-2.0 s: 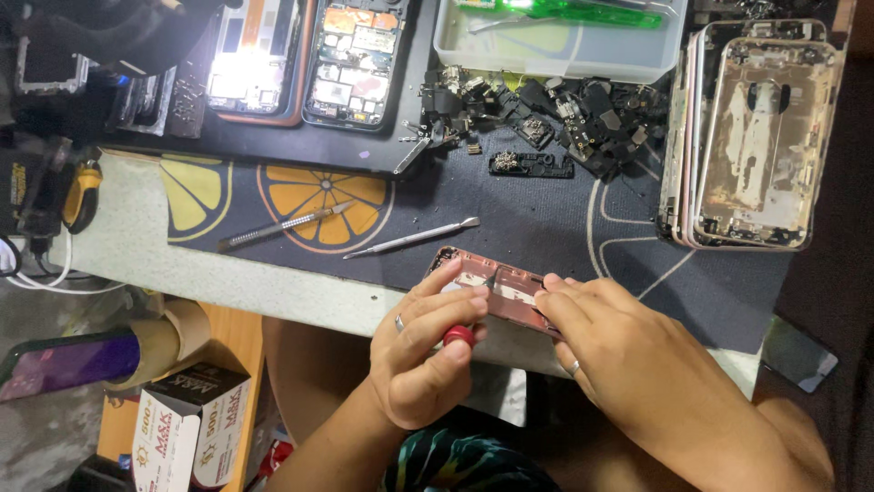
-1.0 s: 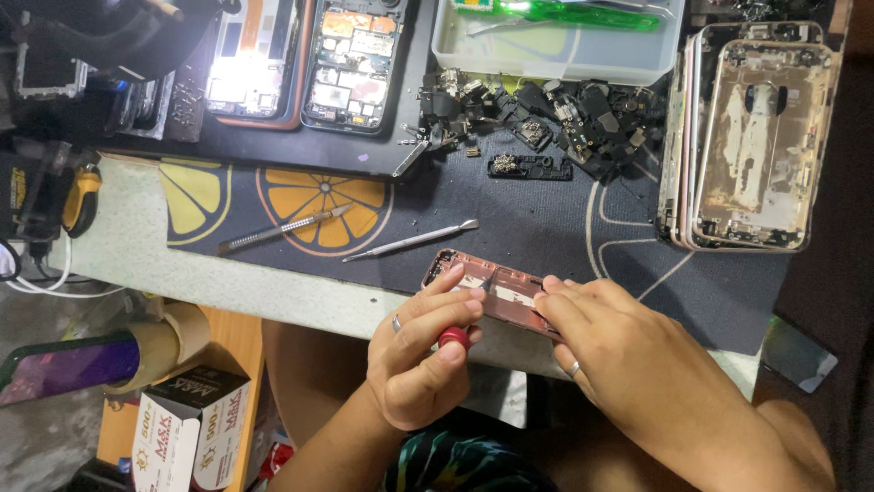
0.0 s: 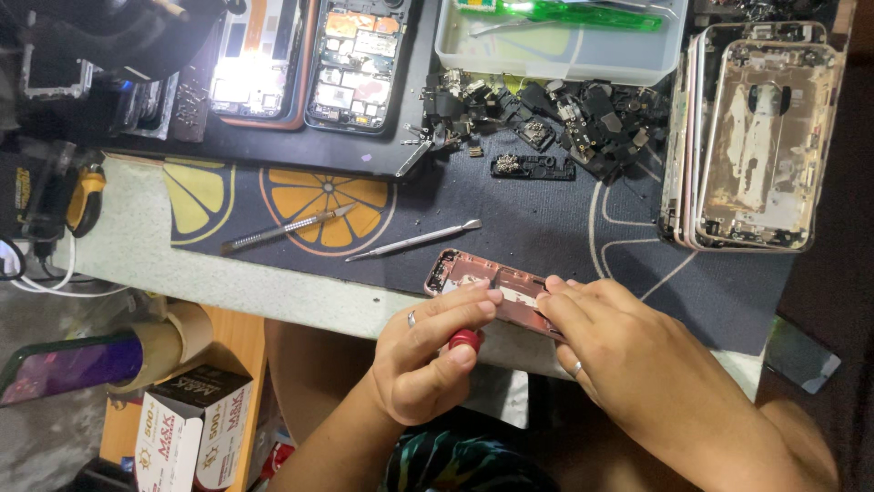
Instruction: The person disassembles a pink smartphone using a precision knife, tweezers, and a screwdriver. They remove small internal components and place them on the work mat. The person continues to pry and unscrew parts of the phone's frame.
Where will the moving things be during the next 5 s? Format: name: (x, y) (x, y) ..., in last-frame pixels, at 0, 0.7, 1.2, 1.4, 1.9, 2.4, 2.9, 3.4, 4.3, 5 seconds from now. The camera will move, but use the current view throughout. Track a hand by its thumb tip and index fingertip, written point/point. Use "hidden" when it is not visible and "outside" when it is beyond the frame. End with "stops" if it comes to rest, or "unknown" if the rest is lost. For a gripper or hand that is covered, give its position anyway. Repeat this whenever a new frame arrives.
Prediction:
red-capped precision screwdriver: (471, 328) (466, 321) (475, 327) (485, 313) (475, 302) (484, 300) (477, 301) (474, 300) (483, 284) (456, 287)
pink smartphone frame: (500, 291) (501, 292) (501, 291) (504, 291) (499, 297) (506, 296) (514, 299) (512, 297) (529, 313) (493, 307)
left hand: (473, 332)/(468, 345) (479, 323)/(467, 339) (485, 338)/(487, 342) (485, 320)/(485, 333) (495, 300)/(463, 301) (490, 297)/(473, 305) (479, 301)/(461, 308) (479, 295)/(457, 306) (492, 277)/(446, 297) (474, 277)/(420, 299)
right hand: (567, 364)/(545, 296) (554, 339)/(494, 256) (553, 328)/(498, 258) (548, 319)/(501, 259) (561, 326)/(502, 256) (555, 322)/(504, 259) (545, 319)/(508, 267) (508, 333)/(505, 262) (538, 285)/(535, 243) (520, 208)/(529, 198)

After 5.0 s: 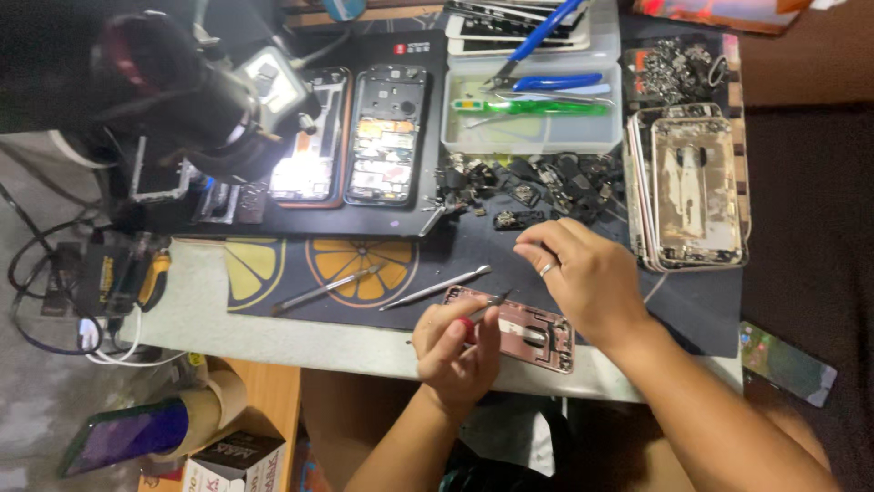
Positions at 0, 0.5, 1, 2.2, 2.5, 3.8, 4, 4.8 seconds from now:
red-capped precision screwdriver: (478, 316) (475, 312) (476, 304) (502, 343) stops
left hand: (491, 308)/(453, 325) (489, 304)/(454, 317) (486, 299)/(450, 308) (508, 342)/(496, 358) stops
right hand: (520, 251)/(526, 244) (525, 241)/(528, 234) (570, 356)/(544, 303) (566, 344)/(546, 302) (567, 344)/(545, 302) (568, 348)/(545, 302) (567, 346)/(546, 302) (574, 352)/(545, 303)

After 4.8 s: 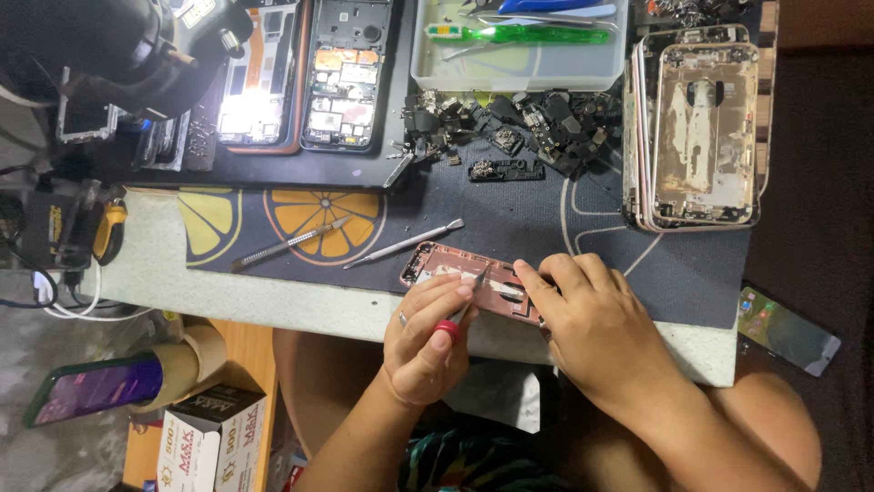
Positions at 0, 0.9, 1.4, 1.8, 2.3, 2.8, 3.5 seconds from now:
red-capped precision screwdriver: (462, 309) (469, 302) (475, 295) (462, 289) (469, 286) (468, 286) (458, 288)
left hand: (469, 310)/(446, 325) (483, 300)/(454, 315) (483, 297)/(461, 303) (480, 292)/(448, 301) (479, 292)/(455, 298) (476, 283)/(453, 291) (476, 282)/(438, 295)

